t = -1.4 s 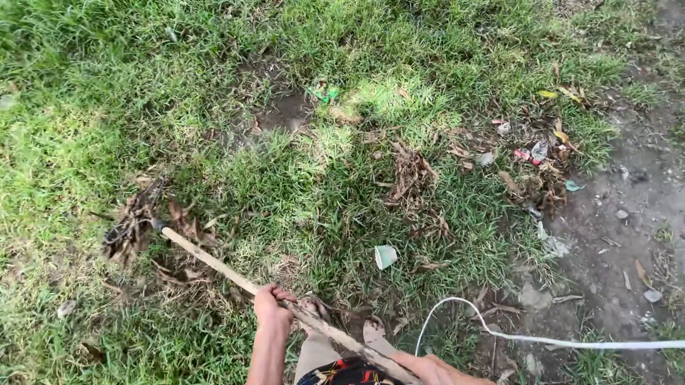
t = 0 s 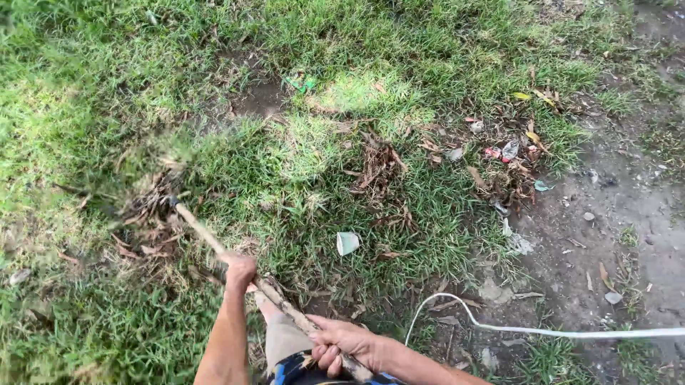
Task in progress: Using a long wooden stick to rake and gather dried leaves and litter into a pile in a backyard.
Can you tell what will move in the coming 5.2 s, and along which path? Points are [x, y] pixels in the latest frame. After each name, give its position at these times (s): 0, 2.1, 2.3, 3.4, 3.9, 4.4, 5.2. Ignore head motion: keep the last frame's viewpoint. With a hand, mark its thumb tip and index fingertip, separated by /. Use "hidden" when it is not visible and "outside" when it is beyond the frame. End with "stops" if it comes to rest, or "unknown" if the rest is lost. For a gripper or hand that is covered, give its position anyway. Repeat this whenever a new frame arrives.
long wooden-handled rake: [260, 284] [367, 317] [312, 299] [274, 306] [345, 328] [245, 284] [163, 289]
bunch of dried brown leaves: [150, 227] [219, 284] [203, 288] [203, 288] [217, 295] [199, 289] [199, 289]
left hand: [231, 273]/[235, 273] [364, 304]/[361, 309] [309, 287]/[310, 288] [270, 297]/[243, 298] [362, 320]/[361, 323] [241, 278]/[244, 281] [176, 278]/[157, 275]

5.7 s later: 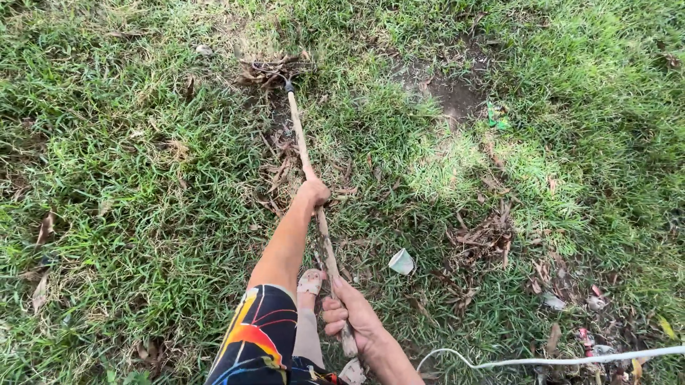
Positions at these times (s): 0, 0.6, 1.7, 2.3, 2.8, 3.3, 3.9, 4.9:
long wooden-handled rake: [318, 203] [376, 372] outside outside outside outside outside outside
bunch of dried brown leaves: [285, 182] [298, 212] [296, 230] [308, 331] [316, 369] [301, 308] stops
left hand: [319, 199]/[308, 175] [386, 342]/[362, 337] outside outside outside outside outside outside
right hand: [332, 285]/[322, 275] outside outside outside outside outside outside outside

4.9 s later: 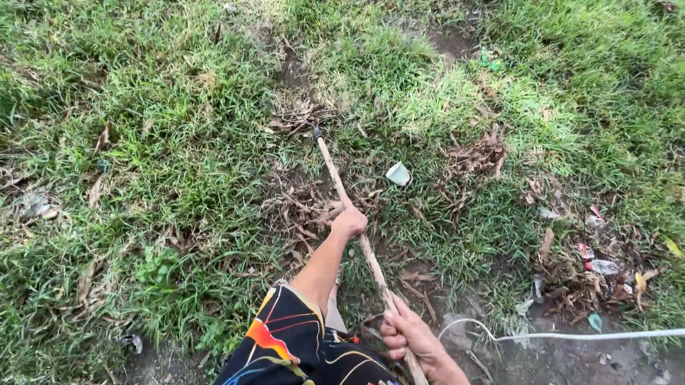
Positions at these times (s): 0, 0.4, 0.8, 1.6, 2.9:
long wooden-handled rake: [362, 237] [392, 346] [415, 375] [424, 242] outside
pale green paper cup: [398, 174] [398, 174] [398, 174] [398, 174] outside
bunch of dried brown leaves: [307, 212] [322, 250] [332, 261] [311, 218] [311, 218]
left hand: [352, 224]/[346, 220] [395, 327]/[390, 317] [414, 342]/[411, 342] [420, 222]/[409, 200] outside
right hand: [385, 316]/[383, 293] outside outside [434, 297]/[428, 289] outside

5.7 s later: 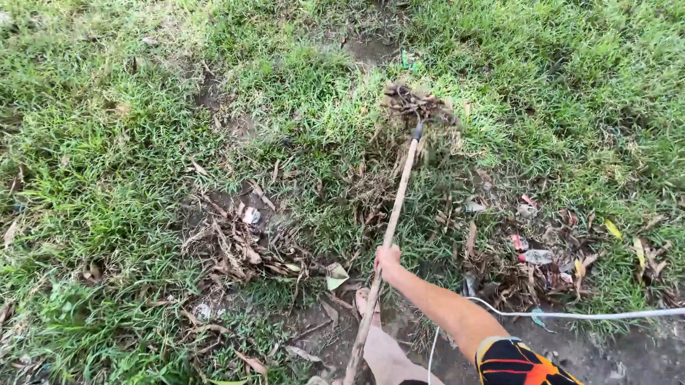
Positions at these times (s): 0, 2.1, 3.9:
long wooden-handled rake: [390, 235] [385, 267] [385, 313]
clump of dried brown leaves and grass: [383, 176] [363, 242] [363, 242]
left hand: [360, 353]/[353, 351] outside/[353, 380] outside
right hand: [379, 249]/[379, 251] [388, 249]/[387, 252] [396, 277]/[399, 280]

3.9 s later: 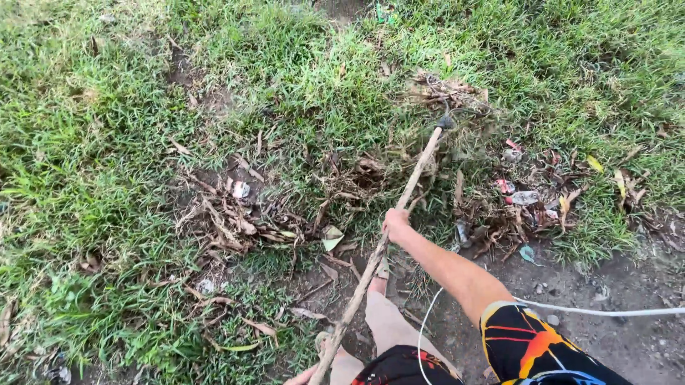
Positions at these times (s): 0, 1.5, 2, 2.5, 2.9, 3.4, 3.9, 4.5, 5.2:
long wooden-handled rake: [383, 242] [347, 336] [358, 340] [337, 245] [315, 219] [379, 331] outside outside outside
clump of dried brown leaves and grass: [362, 176] [374, 204] [368, 193] [378, 182] [378, 182] [378, 182] [378, 182] outside outside
right hand: [391, 211]/[394, 215] [351, 303]/[346, 306] [343, 372]/[352, 366] [335, 252]/[338, 241] [319, 233]/[319, 235] [376, 324]/[374, 305] outside/[381, 367] outside outside

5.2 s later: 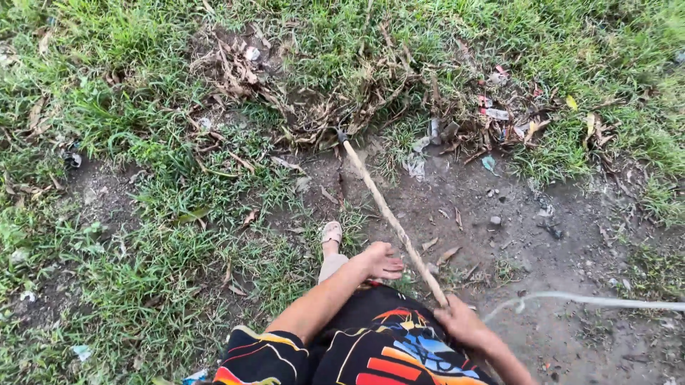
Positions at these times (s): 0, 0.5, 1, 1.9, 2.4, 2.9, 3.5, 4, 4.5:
long wooden-handled rake: [392, 219] [367, 209] [317, 142] [319, 145] [333, 194] [296, 107] outside [207, 7] [217, 26]
bunch of dried brown leaves: [236, 71] [236, 71] [206, 20] [207, 48] [239, 93] [249, 115] stops
clump of dried brown leaves and grass: [348, 107] [322, 87] [359, 91] stops
left hand: [392, 248]/[403, 249] [379, 208]/[379, 217] [328, 140]/[327, 144] [348, 165]/[351, 171] [355, 205]/[356, 208] [307, 105]/[310, 106] outside [230, 41]/[221, 34] [225, 29]/[212, 21]

